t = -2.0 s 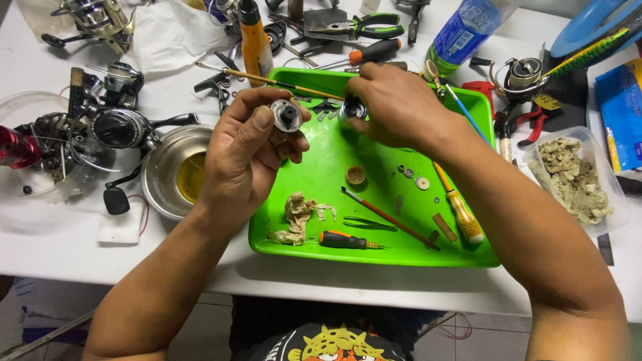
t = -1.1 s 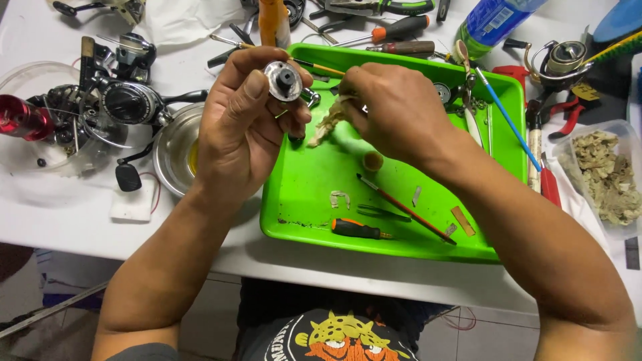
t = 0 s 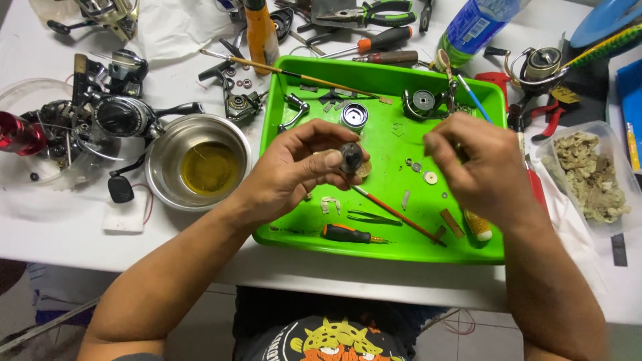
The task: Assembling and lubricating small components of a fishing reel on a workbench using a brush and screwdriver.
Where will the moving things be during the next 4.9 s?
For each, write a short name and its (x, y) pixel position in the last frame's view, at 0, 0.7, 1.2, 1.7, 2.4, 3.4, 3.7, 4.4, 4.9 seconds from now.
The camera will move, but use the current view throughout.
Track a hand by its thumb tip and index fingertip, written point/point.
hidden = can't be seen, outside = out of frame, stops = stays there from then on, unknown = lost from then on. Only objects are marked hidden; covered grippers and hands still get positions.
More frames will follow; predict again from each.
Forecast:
round silver drag knob base: (350, 158) (325, 132) (319, 123) (326, 137) (340, 158) hidden hidden hidden hidden
black drag knob cap: (351, 156) (325, 130) (320, 122) (327, 135) (341, 157) hidden hidden hidden (347, 185)
yellow tester screwdriver: (471, 218) (471, 218) (461, 194) (457, 155) (455, 163) (417, 167) (417, 169) (414, 179) (414, 182)
left hand: (337, 161)/(352, 140) (312, 139)/(319, 114) (309, 125)/(317, 107) (320, 136)/(324, 120) (337, 144)/(344, 142) (352, 166)/(360, 163) (357, 173)/(363, 168) (363, 189)/(368, 185) (363, 194)/(367, 190)
right hand: (425, 137)/(433, 153) (424, 168)/(423, 157) (456, 187)/(477, 181) (450, 168)/(456, 148) (453, 173)/(453, 162) (428, 176)/(421, 164) (427, 183)/(418, 167) (435, 185)/(423, 176) (437, 192)/(419, 176)

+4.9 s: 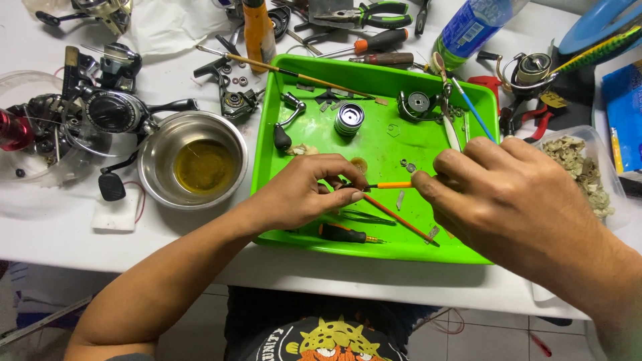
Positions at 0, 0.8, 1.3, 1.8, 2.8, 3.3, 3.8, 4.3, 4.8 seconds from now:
black drag knob cap: (346, 187) (345, 187) (344, 188) hidden hidden hidden (341, 165) (338, 159) (337, 159)
yellow tester screwdriver: (421, 183) (423, 187) (419, 187) (426, 186) (421, 180) (421, 181) (449, 153) (427, 169) (413, 181)
left hand: (362, 195)/(366, 191) (362, 194)/(368, 191) (360, 196)/(365, 191) (363, 192)/(371, 189) (358, 182)/(369, 175) (361, 182)/(370, 176) (343, 152)/(359, 153) (335, 146)/(351, 144) (333, 145)/(350, 144)
right hand: (436, 194)/(419, 178) (434, 193)/(425, 182) (435, 198)/(418, 179) (439, 211)/(428, 178) (437, 197)/(420, 174) (438, 201)/(421, 175) (462, 164)/(449, 145) (423, 180)/(428, 166) (401, 194)/(416, 171)

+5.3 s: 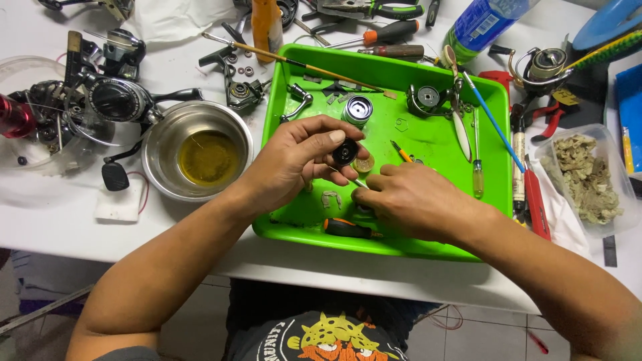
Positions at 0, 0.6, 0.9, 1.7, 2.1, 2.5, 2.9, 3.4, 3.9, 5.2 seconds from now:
round silver drag knob base: (363, 205) (395, 181) (405, 168) (394, 169) (392, 168) (389, 176) (389, 193) (390, 200) (373, 171) (382, 183)
black drag knob cap: (344, 152) (345, 165) (344, 160) (340, 155) (339, 158) (339, 165) stops
red-handled paintbrush: (360, 185) (360, 185) (360, 185) (360, 185) (360, 185) (360, 185) (360, 185) (360, 185) (398, 208) hidden
left hand: (342, 137)/(359, 137) (345, 151)/(354, 148) (340, 163)/(357, 145) (343, 173)/(347, 141) (339, 171)/(344, 144) (360, 167)/(361, 148) (374, 201)/(387, 183) (378, 206)/(385, 198) (364, 176)/(376, 160) (371, 190)/(381, 184)
right hand: (378, 207)/(371, 200) (403, 199)/(396, 178) (409, 181)/(407, 160) (398, 183)/(395, 162) (394, 182)/(393, 159) (389, 193)/(388, 168) (386, 207)/(386, 185) (390, 215)/(387, 194) (398, 200)/(396, 189) (383, 212)/(380, 158)

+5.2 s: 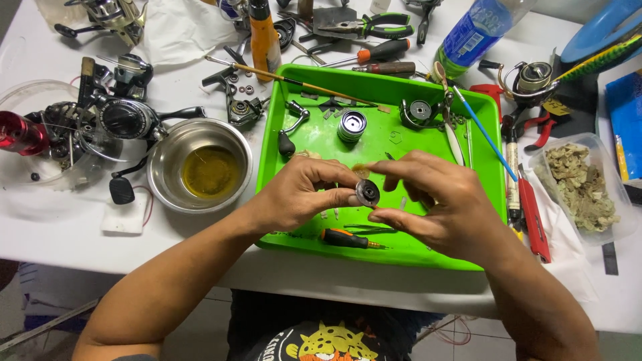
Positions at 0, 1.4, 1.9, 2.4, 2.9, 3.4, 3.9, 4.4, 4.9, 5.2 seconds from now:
round silver drag knob base: (367, 193) (341, 146) (346, 149) (349, 153) (353, 163) (358, 174) (358, 178) (362, 191) (363, 199) (367, 203)
red-handled paintbrush: hidden (441, 182) (418, 159) (415, 159) (453, 147) (488, 149) (500, 188) (498, 162) (500, 167) (502, 175)
left hand: (361, 200)/(371, 194) (336, 156)/(350, 148) (343, 158)/(352, 147) (347, 161)/(355, 150) (354, 172)/(365, 158) (351, 185)/(362, 171) (351, 186)/(362, 174) (351, 201)/(363, 188) (354, 204)/(366, 193) (355, 207)/(366, 194)
right hand: (373, 220)/(368, 169) (423, 173)/(404, 167) (396, 165)/(384, 159) (394, 162)/(381, 159) (420, 145)/(412, 150) (463, 147)/(444, 152) (460, 181)/(446, 178) (469, 162)/(447, 162) (472, 164)/(451, 165) (471, 172)/(452, 173)

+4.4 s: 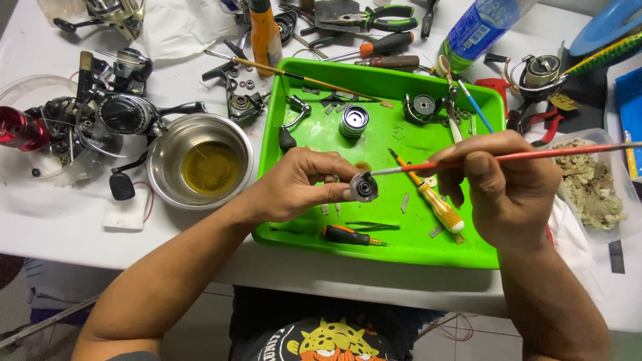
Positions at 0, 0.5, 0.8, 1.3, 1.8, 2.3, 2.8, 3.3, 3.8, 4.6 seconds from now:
round silver drag knob base: (364, 188) (366, 195) (370, 199) (368, 199) (365, 195) (357, 175) (358, 173) (359, 176) stops
red-handled paintbrush: (505, 157) (507, 163) (508, 171) (508, 186) (510, 198) (459, 137) (421, 153) (421, 152) (518, 174) (498, 219)
left hand: (353, 197)/(365, 184) (356, 201)/(368, 189) (357, 203)/(368, 190) (358, 204)/(367, 193) (355, 201)/(367, 190) (351, 183)/(363, 168) (352, 181)/(363, 167) (351, 183)/(364, 169) stops
right hand: (474, 158)/(452, 158) (477, 160)/(455, 161) (477, 168)/(457, 170) (470, 185)/(446, 182) (485, 191)/(461, 192) (425, 139)/(415, 143) (396, 161)/(388, 160) (396, 158)/(390, 158) (505, 163)/(487, 158) (452, 205)/(430, 199)

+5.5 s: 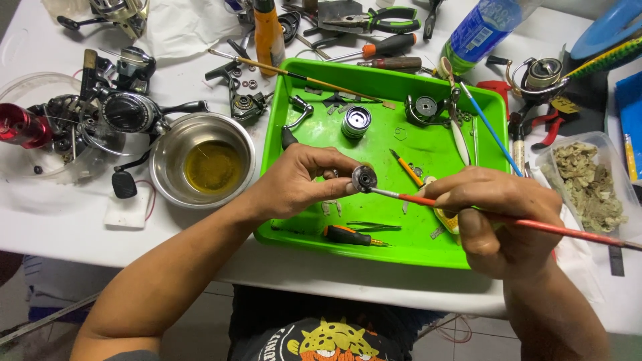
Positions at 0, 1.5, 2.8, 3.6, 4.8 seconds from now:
round silver drag knob base: (364, 179) (369, 188) (362, 165) (372, 191) (373, 198)
red-handled paintbrush: (509, 221) (510, 185) (434, 156) (494, 156) (478, 156)
left hand: (355, 188)/(367, 174) (356, 193)/(369, 178) (361, 174)/(370, 156) (361, 196)/(372, 182) (360, 202)/(373, 189)
right hand: (461, 204)/(442, 204) (474, 181)/(457, 182) (406, 155)/(400, 156) (465, 156)/(454, 158) (451, 162)/(441, 163)

